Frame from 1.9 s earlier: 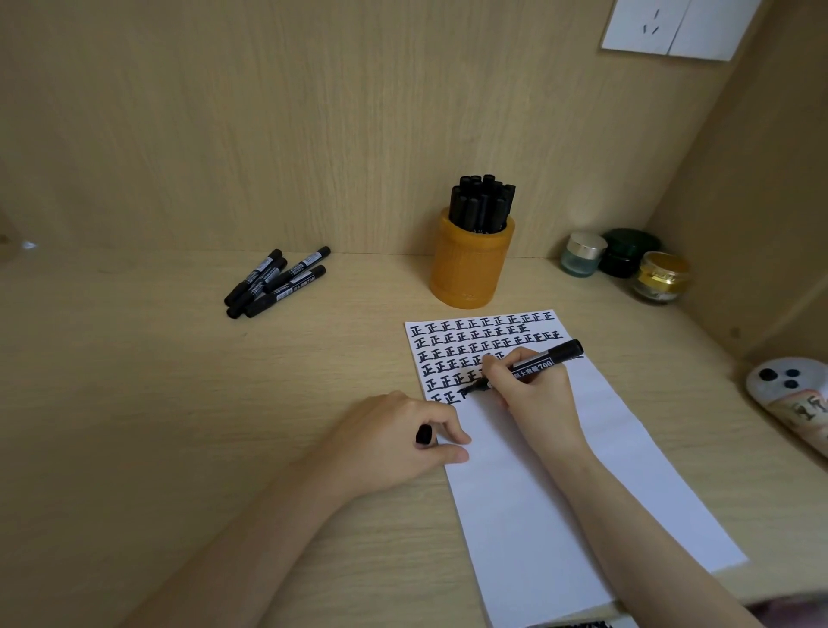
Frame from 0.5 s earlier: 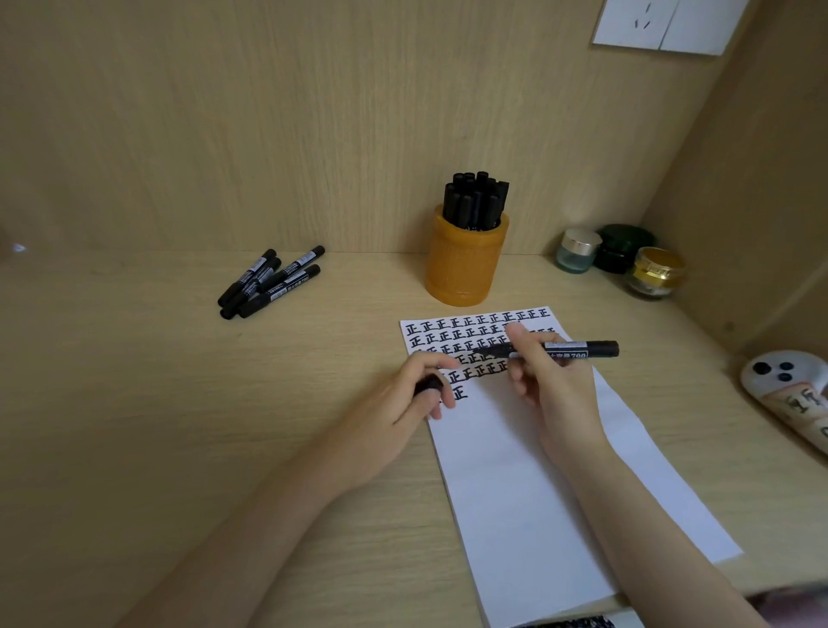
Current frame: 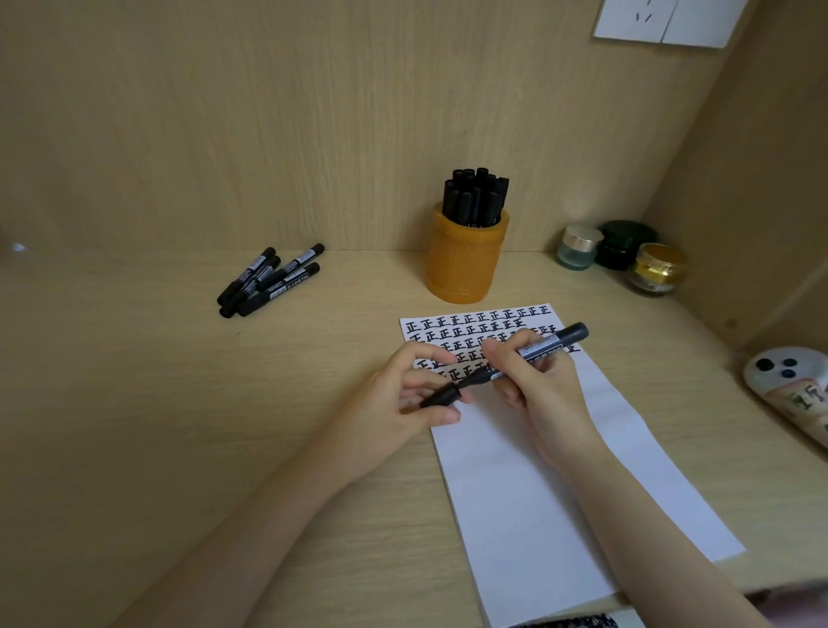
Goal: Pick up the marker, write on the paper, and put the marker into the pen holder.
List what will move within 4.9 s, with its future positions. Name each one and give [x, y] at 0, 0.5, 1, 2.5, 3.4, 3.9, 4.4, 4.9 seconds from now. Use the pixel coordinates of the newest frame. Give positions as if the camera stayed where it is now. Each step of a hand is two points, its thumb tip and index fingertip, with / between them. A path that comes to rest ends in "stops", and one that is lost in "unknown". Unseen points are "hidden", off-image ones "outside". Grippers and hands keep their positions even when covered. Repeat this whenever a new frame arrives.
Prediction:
black marker: [527, 354] [493, 361] [489, 360] [531, 110] [511, 117] [507, 132] [479, 185] hidden
black marker cap: [440, 396] [435, 376] [433, 378] hidden hidden hidden hidden hidden
left hand: [462, 415]/[458, 361] [448, 395]/[437, 373] [446, 395]/[435, 381] [465, 202]/[470, 167] [480, 210]/[468, 175] [487, 211]/[472, 188] [474, 213]/[457, 170] [399, 242]/[400, 214]
right hand: [483, 342]/[505, 367] [468, 355]/[469, 366] [461, 359]/[462, 363] [533, 108]/[579, 51] [508, 122]/[532, 55] [503, 136]/[523, 77] [479, 170]/[461, 166] [513, 214]/[490, 205]

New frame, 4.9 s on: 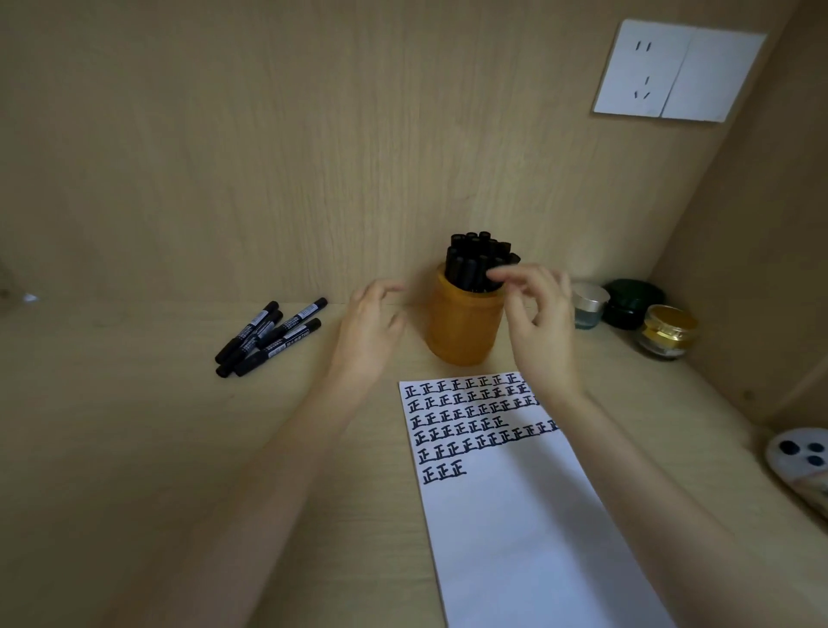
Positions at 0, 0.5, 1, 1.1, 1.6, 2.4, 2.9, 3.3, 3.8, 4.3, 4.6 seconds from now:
black marker: [278, 347] [281, 344] [341, 351] [387, 365] [454, 409] [510, 415] [535, 432] stops
black marker cap: hidden hidden hidden hidden hidden [393, 472] [417, 529] stops
left hand: [399, 306]/[401, 278] [267, 359]/[268, 330] [318, 364]/[325, 339] [362, 382]/[372, 354] [429, 435]/[433, 456] [452, 463]/[442, 447] [469, 554]/[469, 532] stops
right hand: [514, 285]/[490, 275] [428, 374]/[407, 368] [424, 373]/[413, 369] [415, 371]/[409, 371] [426, 411]/[429, 429] [490, 392]/[507, 446] [495, 418]/[508, 445] [493, 423]/[507, 445] [496, 422]/[504, 447] stops

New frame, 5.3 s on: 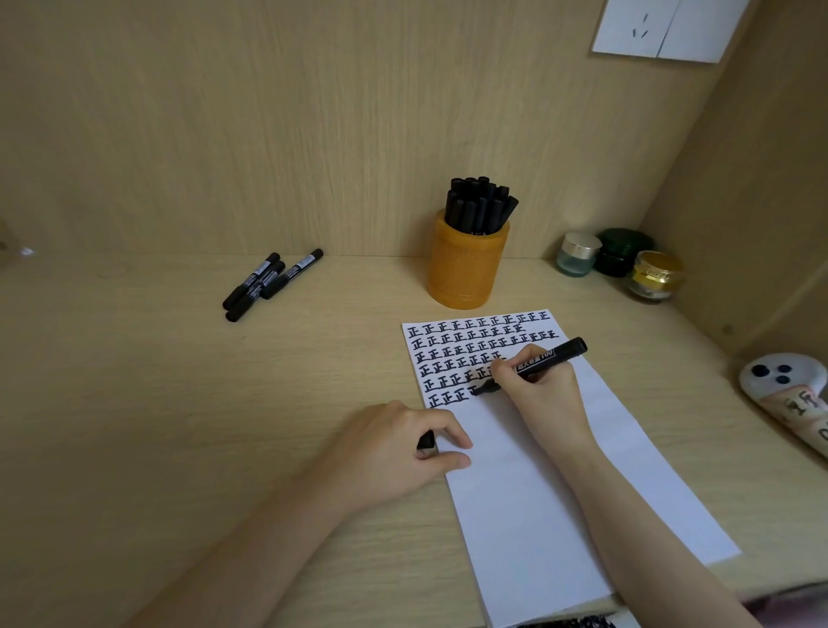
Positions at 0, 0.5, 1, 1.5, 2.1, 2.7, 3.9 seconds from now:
black marker: [530, 366] [529, 367] [539, 366] [550, 357] [535, 360] [486, 368] [472, 347]
black marker cap: [426, 440] [426, 441] [425, 441] [434, 401] [437, 396] [430, 386] hidden
left hand: [473, 457]/[472, 445] [474, 458]/[471, 444] [474, 458]/[471, 444] [442, 400]/[471, 398] [461, 411]/[448, 388] [451, 401]/[438, 388] [453, 345]/[450, 337]
right hand: [494, 360]/[504, 378] [492, 363]/[504, 382] [505, 363]/[515, 383] [527, 329]/[529, 360] [511, 336]/[538, 367] [473, 356]/[466, 368] [455, 351]/[451, 332]

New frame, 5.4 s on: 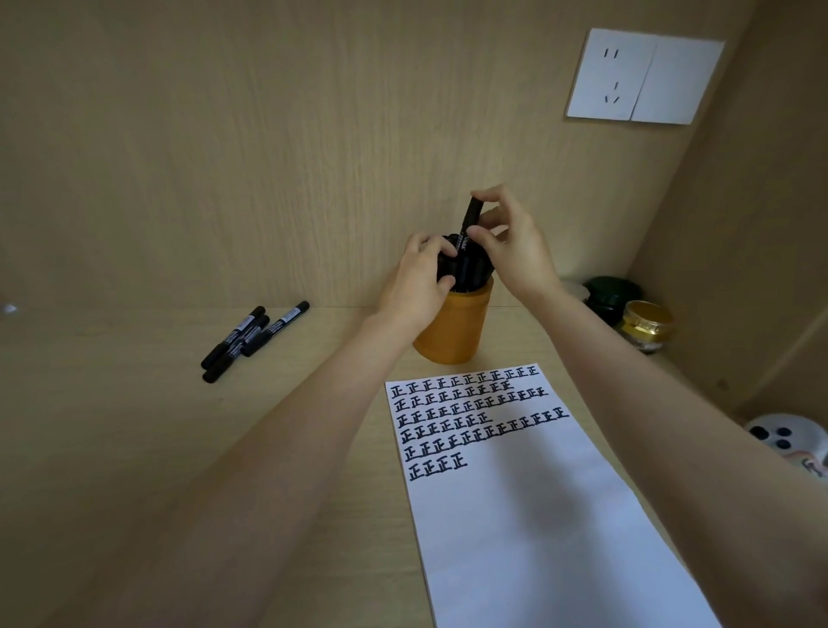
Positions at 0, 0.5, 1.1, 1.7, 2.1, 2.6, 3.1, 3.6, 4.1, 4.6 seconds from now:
black marker: [464, 238] [464, 235] [478, 224] [467, 247] hidden hidden hidden hidden hidden hidden
black marker: [276, 328] [276, 328] [276, 328] [276, 328] [276, 328] [276, 328] [276, 328] [276, 328] [275, 328] [291, 343]
left hand: [450, 272]/[453, 247] [465, 270]/[457, 247] [468, 258]/[455, 249] [467, 276]/[443, 227] [471, 238]/[474, 218] [453, 242]/[450, 246] [458, 254]/[466, 234] [414, 259]/[429, 247] [263, 342]/[277, 319] [279, 353]/[278, 339]
right hand: [472, 227]/[474, 199] [472, 225]/[473, 200] [487, 215]/[490, 186] [467, 242]/[461, 233] [486, 272]/[493, 267] [480, 235]/[478, 216] [484, 249]/[474, 248] [494, 268]/[478, 260] [422, 347]/[407, 349] [425, 350]/[408, 353]

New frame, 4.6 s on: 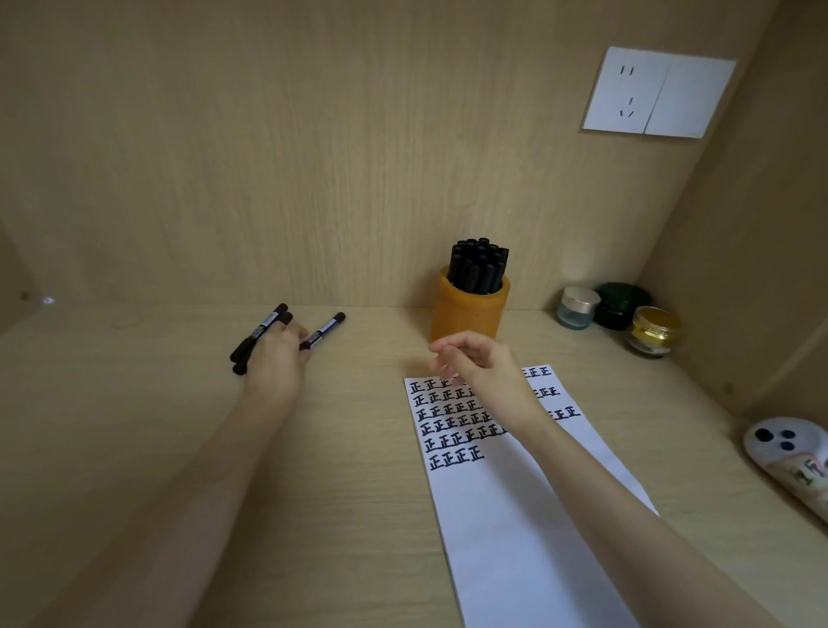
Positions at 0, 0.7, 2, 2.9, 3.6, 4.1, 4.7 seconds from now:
black marker: [312, 339] [475, 388] [542, 419] [542, 427] stops
left hand: [302, 349]/[301, 335] [455, 411]/[457, 415] [502, 517]/[497, 494] [502, 520]/[496, 497] stops
right hand: [445, 347]/[429, 350] [450, 381]/[457, 396] [519, 397]/[511, 408] [505, 410]/[520, 433] [513, 421]/[533, 441] [514, 414]/[524, 434] [511, 419]/[525, 441]

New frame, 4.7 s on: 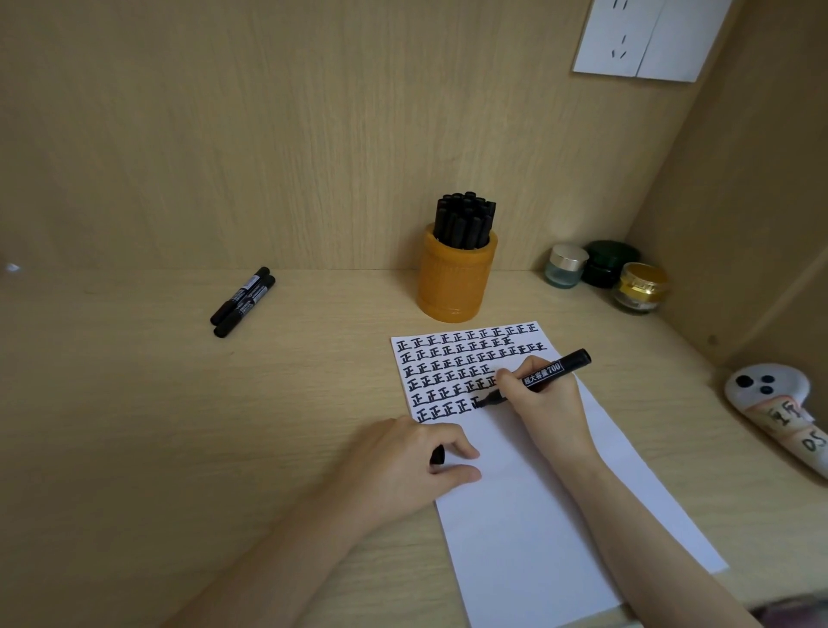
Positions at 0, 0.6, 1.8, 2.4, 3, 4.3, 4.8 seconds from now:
black marker: [533, 379] [539, 377] [534, 375] [490, 385] [485, 382] [536, 188] [515, 192]
black marker cap: [437, 454] [437, 455] [442, 415] [433, 401] [430, 396] hidden hidden
left hand: [487, 468]/[481, 449] [485, 469]/[482, 449] [473, 425]/[447, 393] [463, 414]/[450, 399] [459, 408]/[448, 392] [486, 226]/[481, 190] [475, 219]/[488, 197]
right hand: [498, 372]/[512, 393] [507, 373]/[523, 390] [506, 353]/[530, 383] [475, 375]/[484, 384] [470, 371]/[476, 381] [545, 172]/[579, 136] [518, 181]/[540, 145]

